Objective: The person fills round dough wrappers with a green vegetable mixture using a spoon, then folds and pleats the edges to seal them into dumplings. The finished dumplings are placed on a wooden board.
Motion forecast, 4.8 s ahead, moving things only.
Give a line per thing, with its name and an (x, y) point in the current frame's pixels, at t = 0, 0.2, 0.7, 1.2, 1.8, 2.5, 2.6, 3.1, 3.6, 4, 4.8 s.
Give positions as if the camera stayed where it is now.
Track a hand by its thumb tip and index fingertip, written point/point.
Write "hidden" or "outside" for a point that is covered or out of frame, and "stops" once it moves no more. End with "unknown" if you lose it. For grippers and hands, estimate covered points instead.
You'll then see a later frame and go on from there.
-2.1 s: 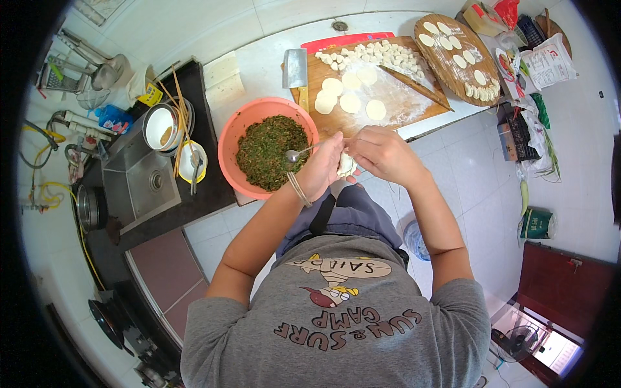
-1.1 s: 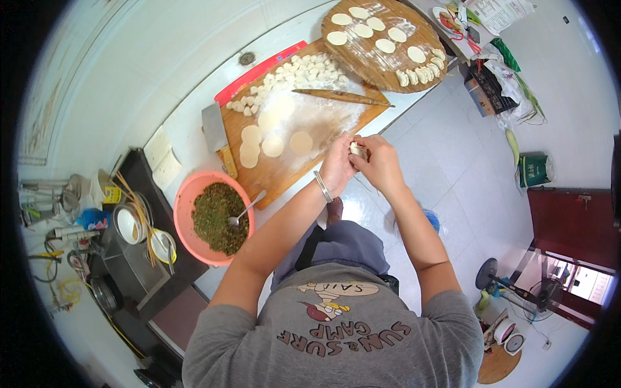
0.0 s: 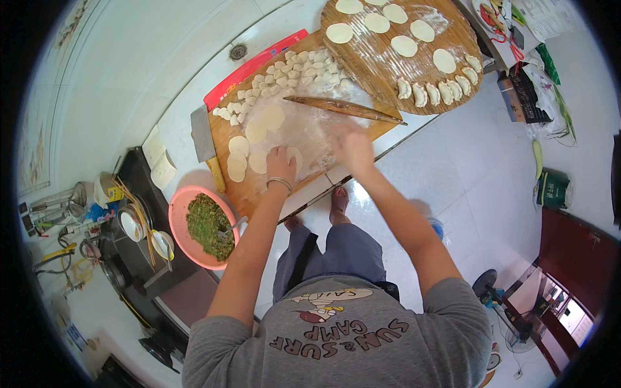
round dough wrapper: (292, 159) (294, 159) (279, 171) (191, 254) (198, 268) (198, 261) (198, 259) (191, 268) (190, 269) (188, 269) (184, 271)
metal spoon: (236, 226) (236, 226) (236, 226) (236, 220) (229, 236) (240, 230) (239, 230) (214, 241) (228, 234) (215, 242) (211, 239)
left hand: (292, 156)/(286, 144) (293, 161)/(287, 150) (279, 169)/(276, 167) (190, 246)/(193, 233) (196, 260)/(201, 248) (196, 253)/(202, 242) (194, 251)/(201, 240) (180, 251)/(198, 242) (179, 248)/(195, 241) (177, 250)/(194, 240) (173, 253)/(189, 242)
right hand: (336, 137)/(339, 129) (314, 161)/(316, 154) (304, 176)/(309, 173) (243, 211)/(246, 212) (227, 239)/(231, 235) (239, 222)/(241, 229) (239, 219)/(239, 225) (220, 237)/(218, 239) (238, 230)/(235, 231) (224, 236)/(221, 236) (221, 231)/(216, 234)

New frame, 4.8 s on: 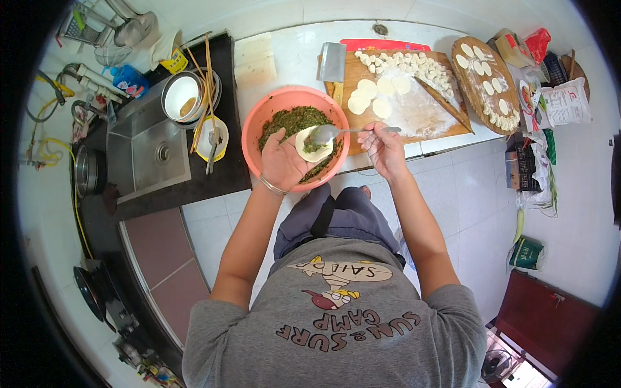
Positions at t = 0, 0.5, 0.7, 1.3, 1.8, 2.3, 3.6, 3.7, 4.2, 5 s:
round dough wrapper: (313, 144) (285, 158) (283, 159) (276, 157) (308, 148) (311, 148) (279, 159) (280, 158) (279, 157) (304, 152)
metal spoon: (353, 131) (336, 169) (331, 171) (322, 163) (344, 138) (362, 138) (333, 173) (332, 170) (334, 142) (351, 145)
left hand: (283, 127)/(315, 124) (261, 148)/(279, 138) (262, 150)/(277, 140) (255, 149)/(270, 139) (280, 134)/(310, 130) (285, 131)/(313, 126) (257, 149)/(276, 141) (258, 148)/(277, 141) (258, 146)/(275, 139) (279, 136)/(308, 133)
right hand: (379, 124)/(368, 127) (336, 164)/(334, 164) (332, 169)/(330, 168) (333, 150)/(328, 156) (366, 134)/(355, 136) (385, 136)/(373, 137) (331, 170)/(329, 168) (332, 167)/(330, 168) (347, 136)/(339, 140) (373, 140)/(364, 141)

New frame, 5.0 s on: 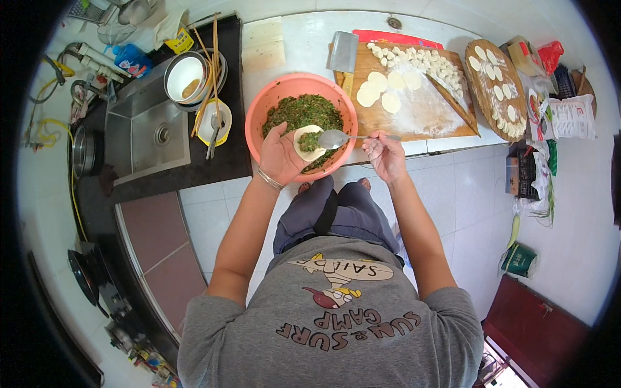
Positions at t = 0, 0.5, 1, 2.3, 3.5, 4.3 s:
round dough wrapper: (310, 143) (310, 143) (310, 138) (380, 146) (430, 170) (447, 169)
metal spoon: (358, 138) (354, 132) (352, 151) hidden (344, 145) (344, 145)
left hand: (286, 124)/(316, 122) (287, 123)/(317, 123) (286, 121)/(313, 120) (361, 122)/(386, 133) (434, 148)/(438, 162) (447, 148)/(452, 162)
right hand: (382, 135)/(372, 135) (381, 127)/(371, 129) (360, 157)/(353, 157) (392, 166)/(396, 156) (440, 174)/(447, 170) (458, 179)/(466, 174)

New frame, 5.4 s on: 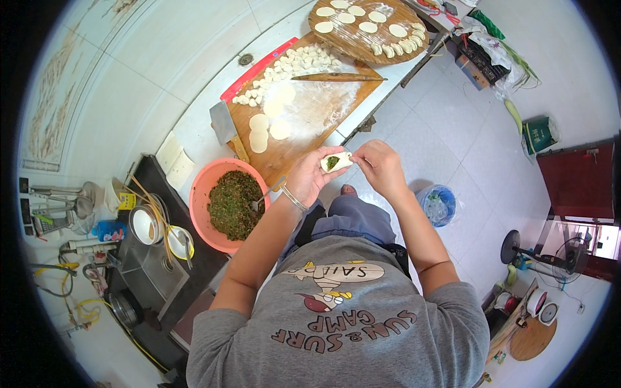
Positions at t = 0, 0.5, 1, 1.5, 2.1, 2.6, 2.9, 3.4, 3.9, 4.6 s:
round dough wrapper: (336, 162) (338, 165) (340, 165) (341, 167) (340, 170) (344, 160) (349, 164) (353, 170) (356, 175) (389, 163)
left hand: (319, 147)/(340, 149) (323, 149)/(343, 152) (328, 149)/(347, 154) (330, 147)/(349, 152) (337, 152)/(351, 159) (317, 139)/(355, 142) (326, 142)/(361, 146) (337, 145)/(365, 153) (337, 141)/(370, 159) (367, 123)/(401, 145)
right hand: (355, 159)/(356, 152) (355, 163)/(356, 158) (357, 164)/(357, 158) (354, 172)/(350, 162) (352, 167)/(354, 164) (355, 157)/(353, 152) (353, 160)/(349, 152) (358, 160)/(355, 152) (357, 166)/(356, 159) (390, 153)/(381, 140)

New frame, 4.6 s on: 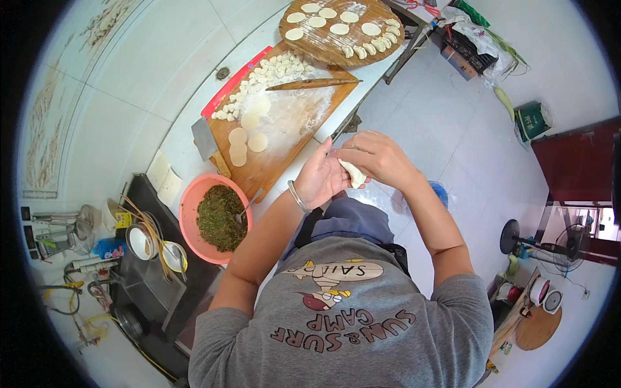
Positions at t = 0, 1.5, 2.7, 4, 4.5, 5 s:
round dough wrapper: (353, 174) (325, 104) (332, 102) (333, 108) (334, 112) (334, 118)
left hand: (327, 135)/(367, 153) (290, 92)/(330, 86) (297, 88)/(337, 84) (305, 88)/(343, 94) (311, 91)/(346, 97) (309, 94)/(346, 103)
right hand: (352, 163)/(341, 152) (340, 108)/(346, 111) (357, 107)/(354, 99) (358, 110)/(354, 100) (350, 117)/(348, 107) (352, 116)/(348, 111)

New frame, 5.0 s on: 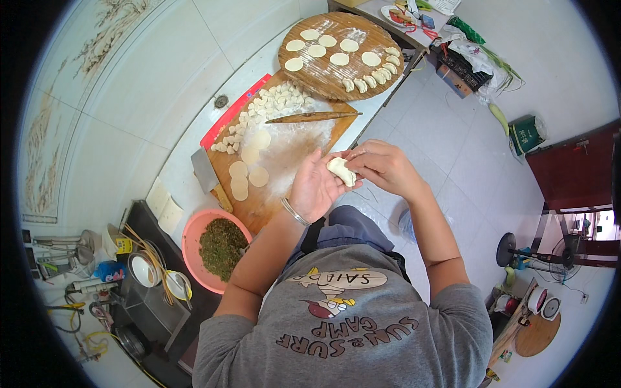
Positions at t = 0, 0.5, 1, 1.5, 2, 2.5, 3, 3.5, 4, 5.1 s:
round dough wrapper: (341, 171) (343, 175) (343, 180) (348, 184) (345, 182) (339, 168) (342, 112) (333, 73) (327, 63) (311, 95)
round dough wrapper: (258, 177) (258, 177) (258, 177) (258, 177) (258, 177) (258, 177) (258, 177) (258, 177) (258, 177) (225, 224)
left hand: (316, 147)/(351, 153) (321, 147)/(354, 155) (327, 149)/(358, 163) (330, 151)/(361, 169) (329, 147)/(362, 170) (324, 141)/(359, 164) (327, 113)/(354, 119) (306, 116)/(324, 125) (287, 151)/(284, 151) (220, 227)/(217, 220)
right hand: (358, 169)/(354, 166) (360, 168)/(352, 162) (355, 172)/(350, 163) (355, 174)/(352, 168) (355, 170)/(347, 166) (352, 165)/(345, 159) (342, 134)/(347, 124) (337, 88)/(340, 86) (323, 96)/(328, 90) (272, 223)/(275, 219)

